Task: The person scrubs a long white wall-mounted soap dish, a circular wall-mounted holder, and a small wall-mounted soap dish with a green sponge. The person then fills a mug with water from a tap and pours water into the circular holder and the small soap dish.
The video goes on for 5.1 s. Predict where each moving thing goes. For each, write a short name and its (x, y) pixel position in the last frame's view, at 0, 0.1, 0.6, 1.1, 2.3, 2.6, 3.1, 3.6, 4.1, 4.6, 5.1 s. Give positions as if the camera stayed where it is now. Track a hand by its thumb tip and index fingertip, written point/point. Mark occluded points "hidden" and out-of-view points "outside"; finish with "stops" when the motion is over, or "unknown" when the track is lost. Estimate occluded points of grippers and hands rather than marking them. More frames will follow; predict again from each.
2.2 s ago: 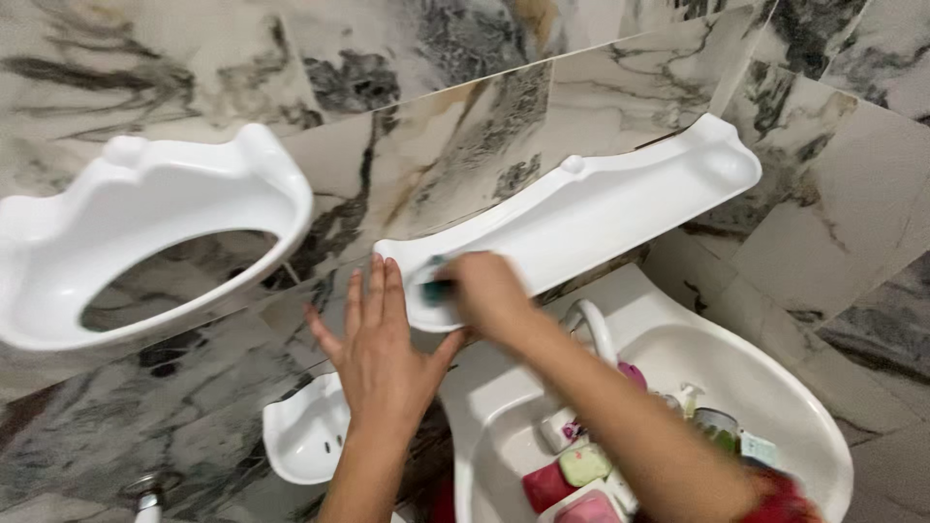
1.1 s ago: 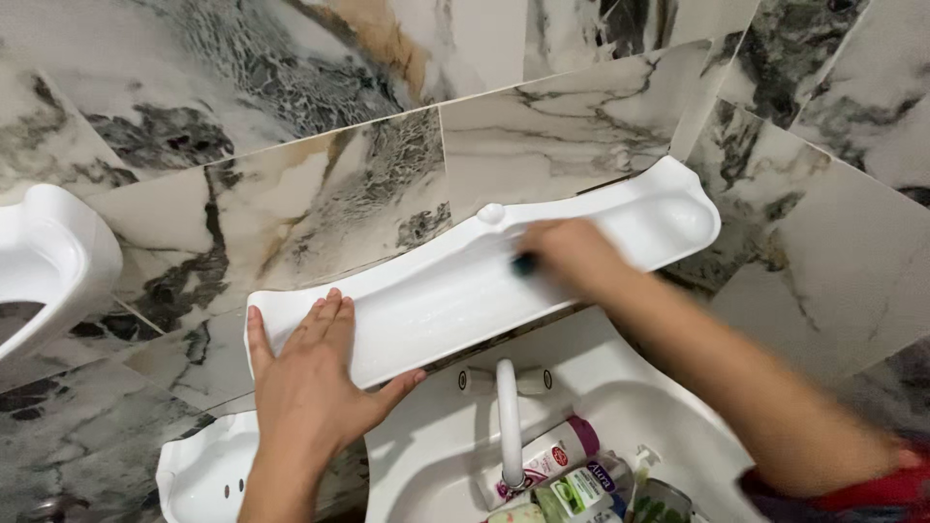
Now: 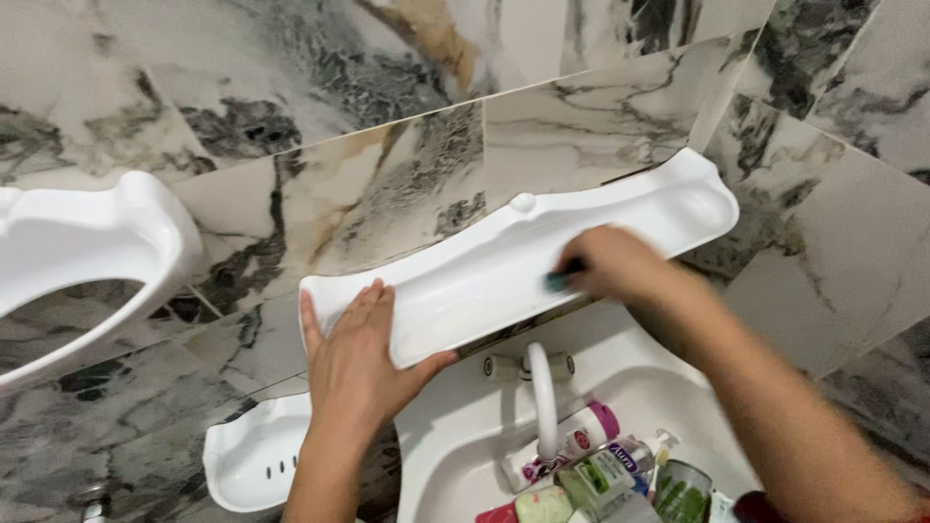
green sponge: (561, 278) (568, 276) (348, 350) (463, 317) (585, 243) (676, 214) (464, 305) (576, 238) (493, 270) (389, 306) (501, 288)
left hand: (458, 363)/(383, 286) (424, 371)/(343, 299) (387, 387)/(303, 336) (384, 383)/(303, 335) (376, 389)/(293, 342) (373, 384)/(293, 337) (374, 385)/(298, 342) (375, 388)/(294, 345) (377, 386)/(304, 337) (390, 388)/(309, 337) (391, 390)/(308, 331)
right hand: (570, 288)/(558, 272) (583, 283)/(570, 266) (365, 351)/(345, 344) (479, 324)/(465, 315) (602, 255)/(588, 239) (697, 225)/(680, 209) (494, 316)/(484, 312) (596, 246)/(593, 245) (505, 277)/(495, 276) (414, 306)/(405, 303) (516, 299)/(501, 283)

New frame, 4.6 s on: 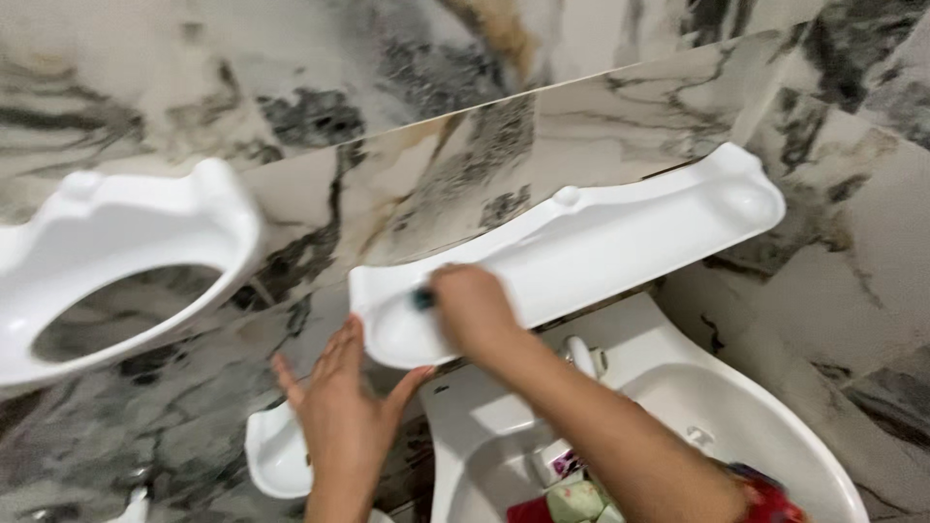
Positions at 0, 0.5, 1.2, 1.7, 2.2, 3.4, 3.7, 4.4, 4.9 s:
green sponge: (424, 298) (537, 280) (445, 271) (85, 233) (149, 214) (40, 291) (17, 321) outside outside
left hand: (430, 378)/(350, 327) (432, 379)/(350, 321) (379, 438)/(289, 390) (98, 400)/outside (8, 374)/outside (22, 380)/outside (26, 381)/outside (33, 373)/outside (30, 372)/outside
right hand: (449, 298)/(441, 295) (552, 292)/(536, 275) (462, 289)/(443, 262) (140, 232)/(121, 239) (169, 218)/(160, 224) (75, 281)/(72, 274) (35, 311)/(17, 303) (23, 252)/(7, 234) (41, 230)/(31, 225)

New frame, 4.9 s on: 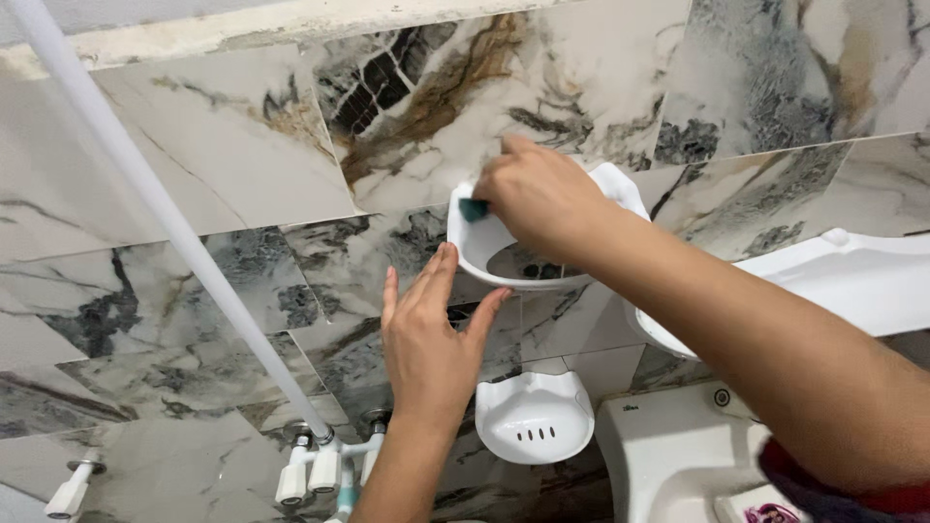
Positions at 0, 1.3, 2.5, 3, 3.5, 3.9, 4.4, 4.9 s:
green sponge: (472, 208) (545, 190) (580, 188) (581, 180) (606, 176) (644, 185) (655, 220) (652, 223)
left hand: (506, 296)/(449, 249) (547, 302)/(452, 207) (580, 310)/(489, 200) (588, 306)/(491, 199) (591, 313)/(490, 199) (589, 314)/(492, 201) (594, 322)/(496, 208) (592, 327)/(498, 220)
right hand: (502, 207)/(488, 203) (558, 197)/(552, 184) (592, 191)/(588, 178) (621, 179)/(604, 178) (628, 189)/(613, 174) (649, 194)/(639, 175) (661, 222)/(653, 204) (659, 229)/(649, 212)

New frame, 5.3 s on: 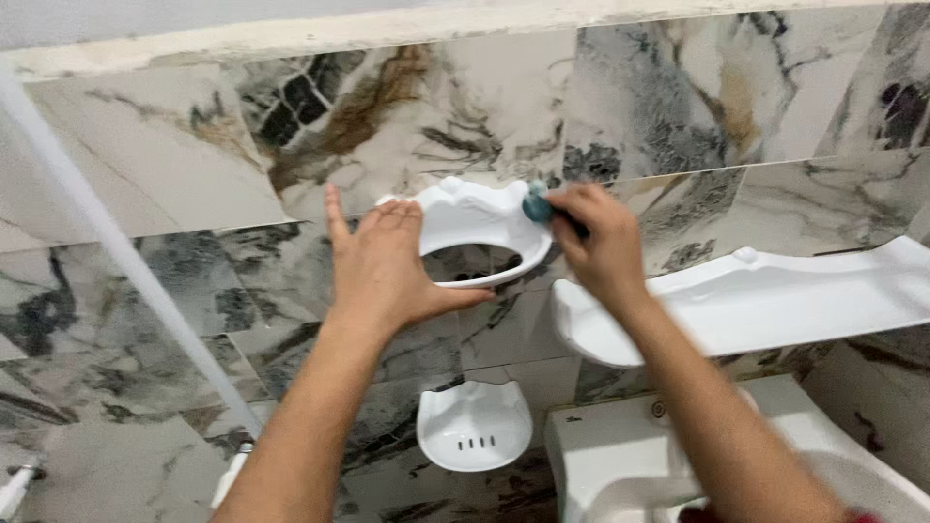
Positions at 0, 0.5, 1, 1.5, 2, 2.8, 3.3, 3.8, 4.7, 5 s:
green sponge: (541, 208) (494, 230) (449, 244) (405, 258) (415, 220) hidden hidden (458, 289) (519, 263) (536, 248)
left hand: (488, 311)/(409, 208) (418, 284)/(343, 227) (411, 284)/(355, 242) (407, 287)/(355, 245) (409, 288)/(355, 247) (337, 305)/(304, 257) (313, 308)/(295, 258) (391, 267)/(396, 250) (374, 265)/(374, 241) (378, 272)/(371, 242)
right hand: (550, 225)/(549, 206) (515, 223)/(515, 220) (494, 229)/(492, 224) (407, 266)/(400, 253) (429, 231)/(429, 218) (379, 237)/(378, 229) (374, 279)/(388, 264) (458, 292)/(455, 288) (517, 259)/(532, 248) (543, 250)/(551, 232)

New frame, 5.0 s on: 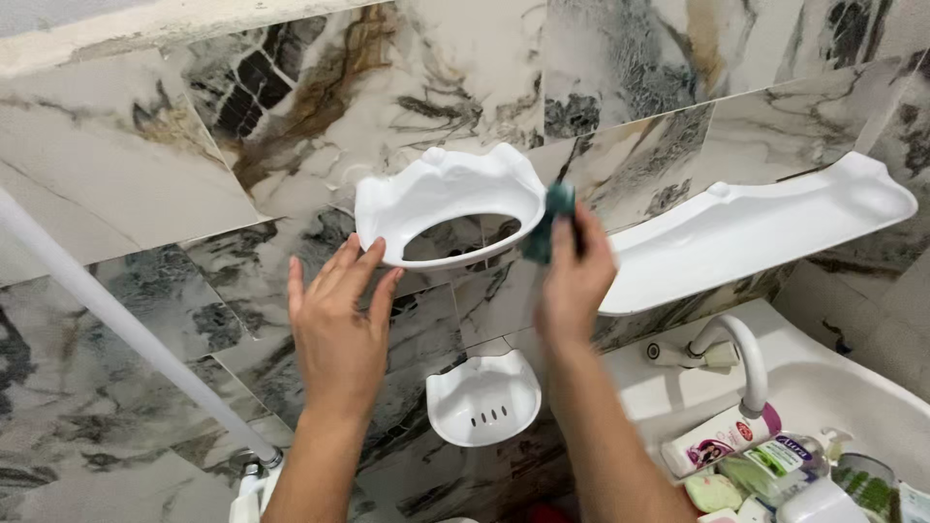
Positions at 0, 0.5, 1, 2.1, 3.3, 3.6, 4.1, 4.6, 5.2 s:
green sponge: (552, 218) (536, 166) (491, 197) (460, 240) (409, 178) (407, 185) (441, 168) (431, 170) (472, 156)
right hand: (561, 219)/(564, 199) (543, 177)/(533, 159) (504, 196)/(499, 191) (475, 246)/(461, 248) (423, 187)/(406, 179) (427, 185)/(412, 177) (461, 171)/(450, 161) (453, 173)/(437, 169) (489, 160)/(471, 157)

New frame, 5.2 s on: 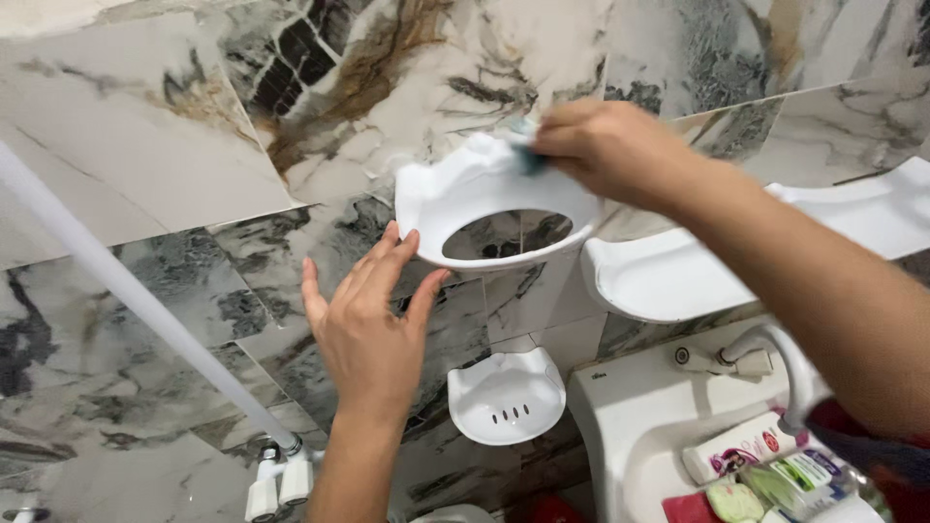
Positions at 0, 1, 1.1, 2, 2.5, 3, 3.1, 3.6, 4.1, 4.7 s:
green sponge: (526, 151) (600, 210) (601, 229) (516, 291) (493, 293) (436, 271) (404, 248) (553, 171) (478, 207) (450, 233)
left hand: (445, 276)/(416, 243) (433, 284)/(406, 248) (433, 284)/(406, 248) (430, 285)/(399, 250) (392, 307)/(395, 241) (362, 324)/(326, 253) (357, 326)/(324, 255) (365, 338)/(338, 270) (380, 341)/(359, 275) (388, 340)/(365, 274)
right hand: (545, 157)/(525, 151) (603, 219)/(596, 199) (613, 231)/(605, 209) (521, 307)/(533, 292) (481, 307)/(498, 296) (426, 274)/(426, 272) (405, 264)/(397, 256) (561, 183)/(563, 157) (491, 217)/(472, 206) (460, 248)/(441, 228)

